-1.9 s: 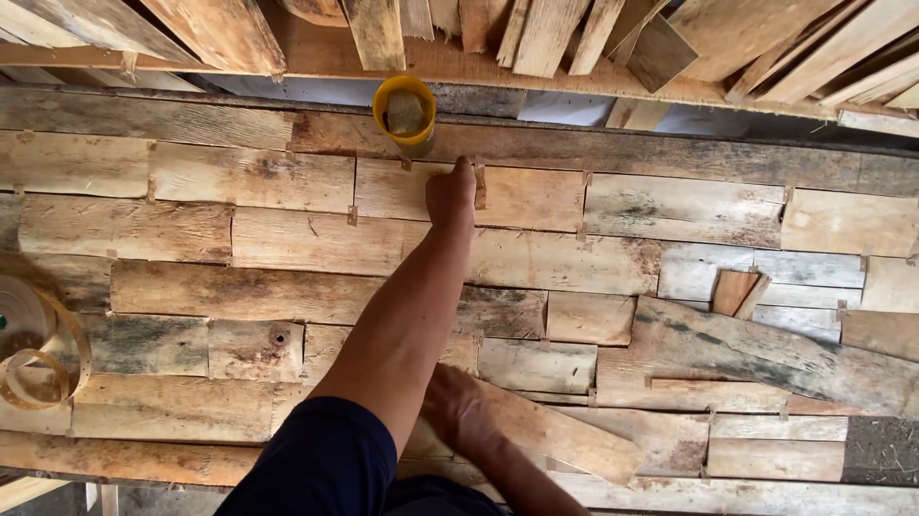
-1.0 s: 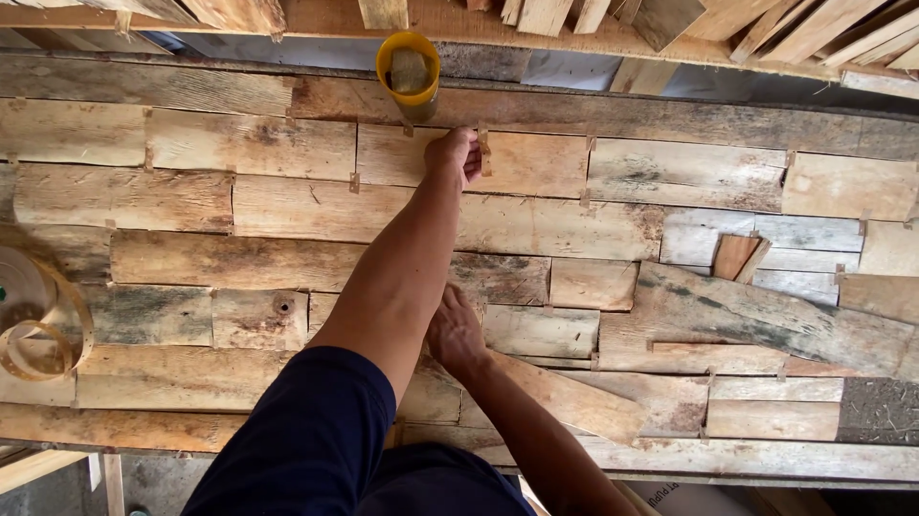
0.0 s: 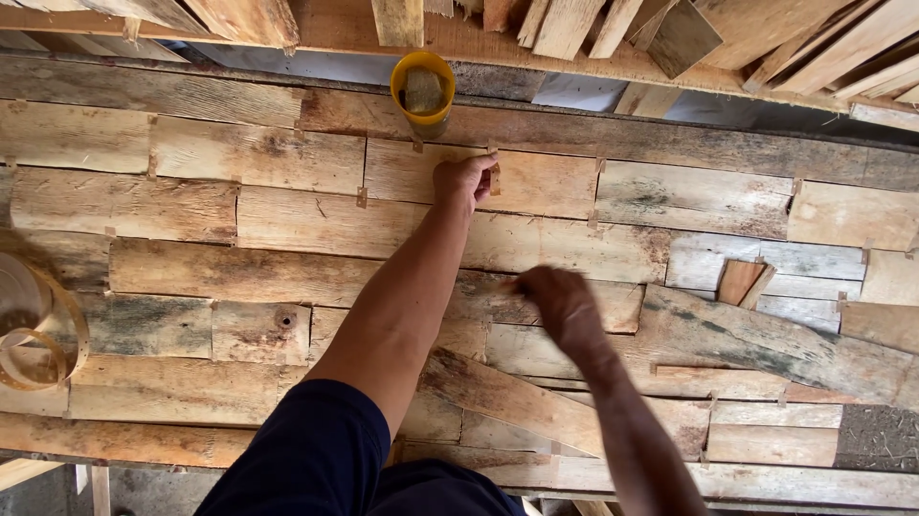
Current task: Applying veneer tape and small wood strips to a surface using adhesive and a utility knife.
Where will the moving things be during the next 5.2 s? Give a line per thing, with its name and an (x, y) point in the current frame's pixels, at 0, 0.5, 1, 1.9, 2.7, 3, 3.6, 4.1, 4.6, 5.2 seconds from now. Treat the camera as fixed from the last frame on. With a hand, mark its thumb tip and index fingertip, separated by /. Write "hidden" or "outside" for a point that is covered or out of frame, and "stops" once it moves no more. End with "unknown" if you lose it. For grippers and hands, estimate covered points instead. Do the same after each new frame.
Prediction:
red utility knife: (517, 288) (532, 138) (522, 134) (550, 156) (458, 342) stops
short strip of brown veneer tape: (494, 175) (499, 175) (498, 176) (494, 169) (359, 366) (322, 411) (287, 420) (285, 416) (282, 411) (321, 379)
left hand: (496, 155)/(486, 166) (496, 160)/(489, 165) (494, 158)/(489, 161) (489, 158)/(488, 160) (321, 349)/(353, 350) (278, 399)/(315, 395) (239, 412)/(283, 404) (240, 409)/(277, 402) (238, 406)/(276, 400) (321, 366)/(328, 366)
right hand: (526, 281)/(510, 283) (538, 150)/(536, 142) (527, 139)/(529, 125) (561, 158)/(553, 148) (474, 296)/(481, 252) (455, 191)/(495, 139) (453, 179)/(496, 135) (465, 167)/(501, 128) (484, 149)/(487, 130) (404, 257)/(400, 254)

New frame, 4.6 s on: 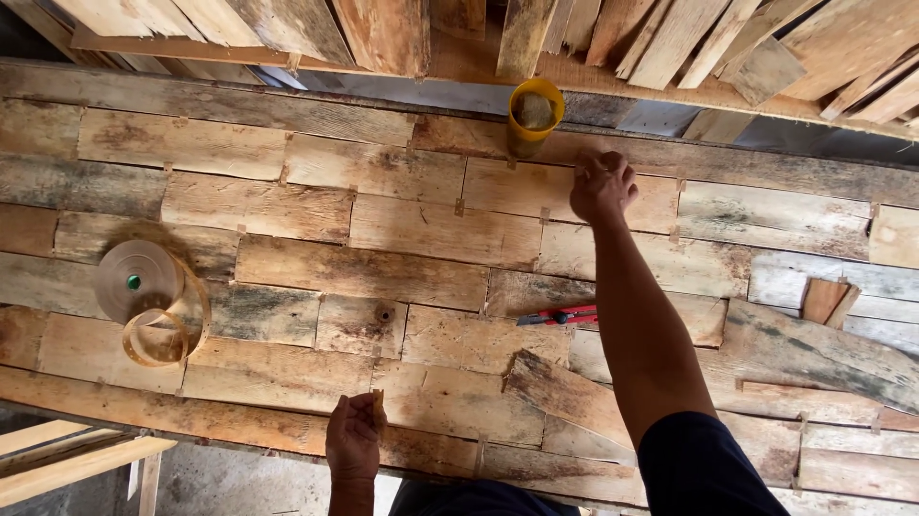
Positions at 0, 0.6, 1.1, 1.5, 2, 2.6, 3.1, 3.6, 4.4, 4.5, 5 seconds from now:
short strip of brown veneer tape: (378, 406) (426, 373) (474, 345) (478, 326) (468, 260) (475, 207) (469, 205) (469, 185) (483, 180) (481, 179) (481, 198)
left hand: (340, 397)/(372, 395) (428, 360)/(431, 361) (469, 341)/(472, 339) (472, 322)/(477, 322) (471, 254)/(457, 240) (475, 205)/(478, 211) (470, 207)/(471, 209) (468, 182)/(468, 189) (483, 170)/(480, 172) (484, 168)/(481, 173) (480, 175)/(480, 177)
right hand: (576, 172)/(578, 156) (509, 263)/(504, 261) (482, 333)/(473, 317) (475, 324)/(477, 296) (463, 257)/(471, 242) (473, 187)/(481, 182) (470, 183)/(476, 170) (514, 210)/(488, 178) (507, 211)/(485, 181) (513, 206)/(488, 180) (502, 185)/(481, 157)

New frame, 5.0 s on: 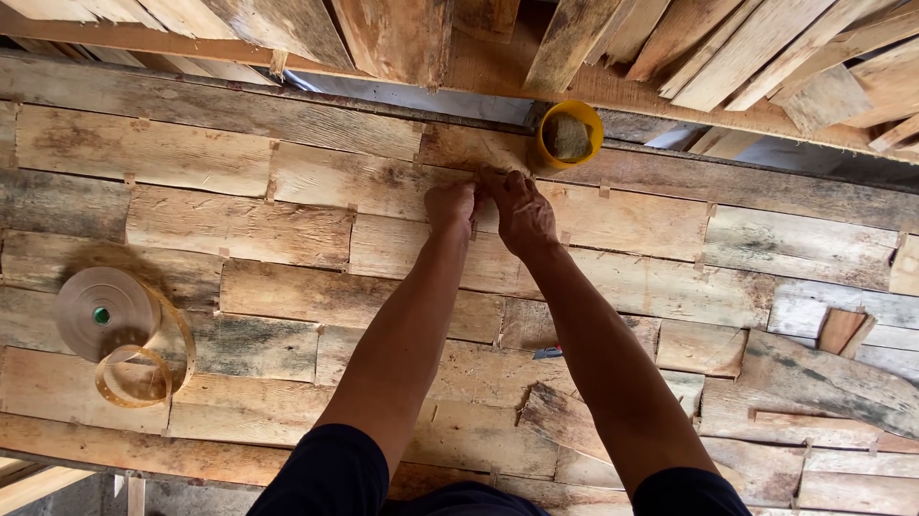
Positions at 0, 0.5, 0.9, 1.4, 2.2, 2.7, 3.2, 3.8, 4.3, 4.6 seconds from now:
red utility knife: (553, 351) (553, 351) (553, 351) (553, 351) (553, 351) (577, 318) (518, 196) (528, 194) stops
right hand: (505, 202)/(482, 170) (505, 199)/(481, 179) (513, 208)/(500, 155) (514, 208)/(485, 168) (549, 365)/(550, 334) (564, 324)/(563, 312) (520, 206)/(521, 189) (521, 194)/(515, 181) stops

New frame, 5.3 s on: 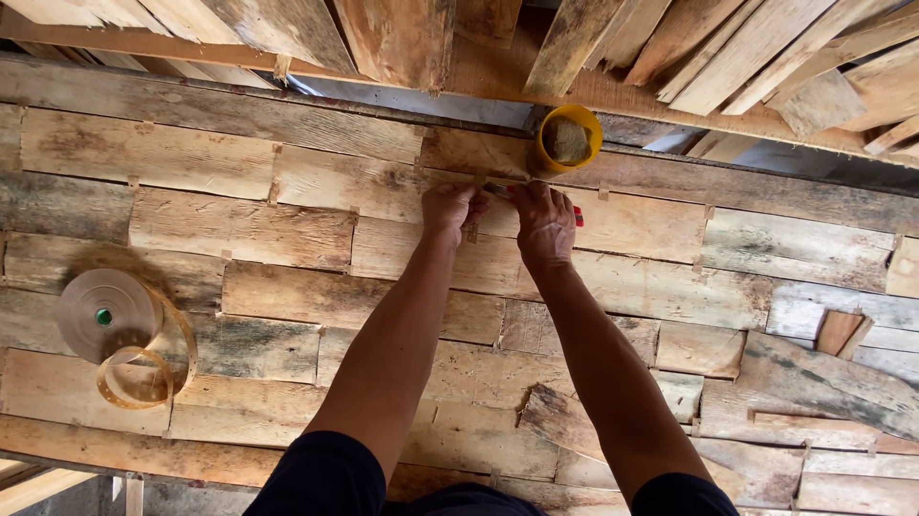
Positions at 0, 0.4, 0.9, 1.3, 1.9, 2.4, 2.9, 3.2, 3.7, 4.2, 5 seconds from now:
red utility knife: (531, 201) (508, 269) (490, 347) (550, 334) stops
short strip of brown veneer tape: (474, 219) (466, 212) (416, 312) (369, 405) (336, 415) (330, 427) (326, 429) (333, 437) (354, 455) (386, 490) (536, 444)
left hand: (474, 184)/(477, 188) (455, 171)/(461, 179) (364, 259)/(384, 261) (335, 405)/(361, 400) (305, 420)/(333, 409) (296, 433)/(323, 421) (293, 434)/(320, 423) (301, 434)/(328, 426) (322, 448)/(347, 444) (359, 487)/(384, 483) (486, 435)/(531, 439)
right hand: (526, 205)/(515, 191) (511, 266)/(505, 260) (476, 334)/(476, 307) (451, 208)/(480, 157) (464, 199)/(485, 152) (460, 191)/(487, 142) (473, 208)/(495, 162) (515, 278)/(536, 257) (515, 326)/(550, 312) (541, 324)/(571, 322) (554, 440)/(542, 418)

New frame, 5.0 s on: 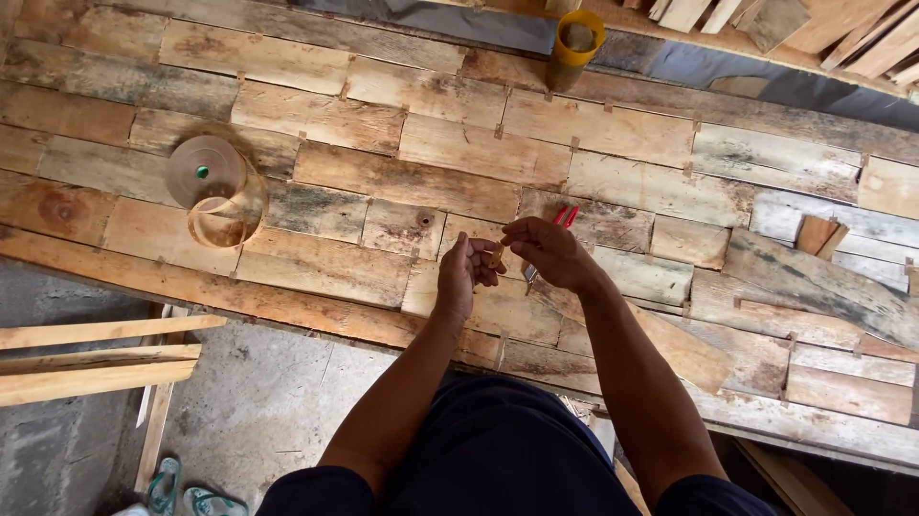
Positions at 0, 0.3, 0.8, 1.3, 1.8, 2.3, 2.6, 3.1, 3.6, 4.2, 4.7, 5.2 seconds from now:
short strip of brown veneer tape: (500, 249) (499, 247) (506, 249) (529, 226) (539, 208) (512, 157) (508, 154) stops
left hand: (460, 234)/(496, 248) (473, 227)/(504, 245) (484, 226)/(501, 246) (488, 218)/(481, 219) (483, 198)/(488, 163) (482, 197)/(490, 160) (484, 198)/(491, 160) (483, 198)/(497, 157) (485, 199)/(505, 160) stops
right hand: (514, 245)/(507, 232) (510, 243)/(512, 226) (502, 238)/(513, 228) (536, 216)/(543, 207) (541, 211)/(553, 201) (516, 159)/(520, 142) (518, 153)/(514, 142) (511, 155)/(514, 137) (511, 147)/(511, 134) (505, 149)/(508, 132) (512, 139)/(508, 131) (511, 142)/(506, 129)

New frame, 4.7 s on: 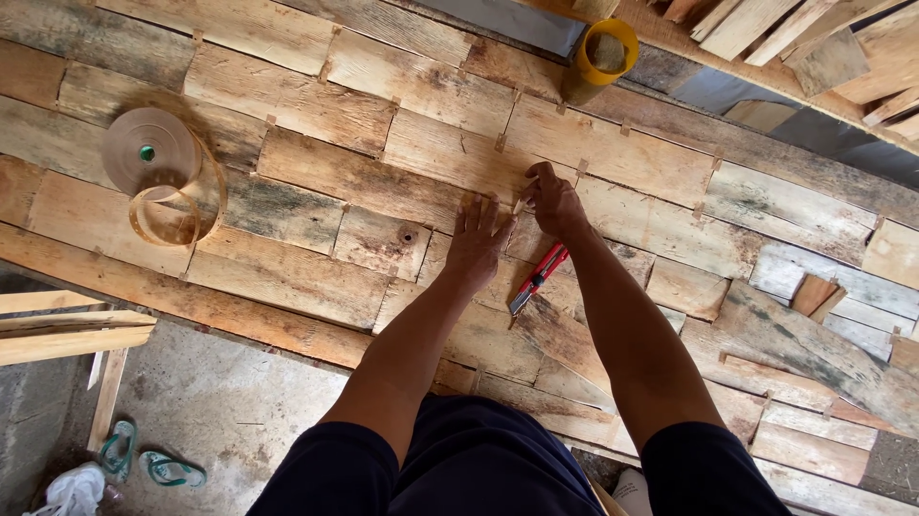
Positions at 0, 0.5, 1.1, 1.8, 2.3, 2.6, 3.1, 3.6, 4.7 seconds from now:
left hand: (491, 246)/(514, 213) (490, 244)/(514, 212) (488, 248)/(512, 214) (486, 246)/(510, 215) (489, 249)/(512, 217) (490, 245)/(513, 214) (487, 247)/(511, 213) (485, 237)/(494, 217) (485, 242)/(494, 209)
right hand: (532, 188)/(529, 177) (530, 191)/(528, 176) (518, 197)/(524, 176) (513, 199)/(518, 173) (509, 205)/(532, 163) (515, 200)/(538, 164) (517, 185)/(541, 161) (515, 188)/(535, 161) (526, 221)/(533, 162)

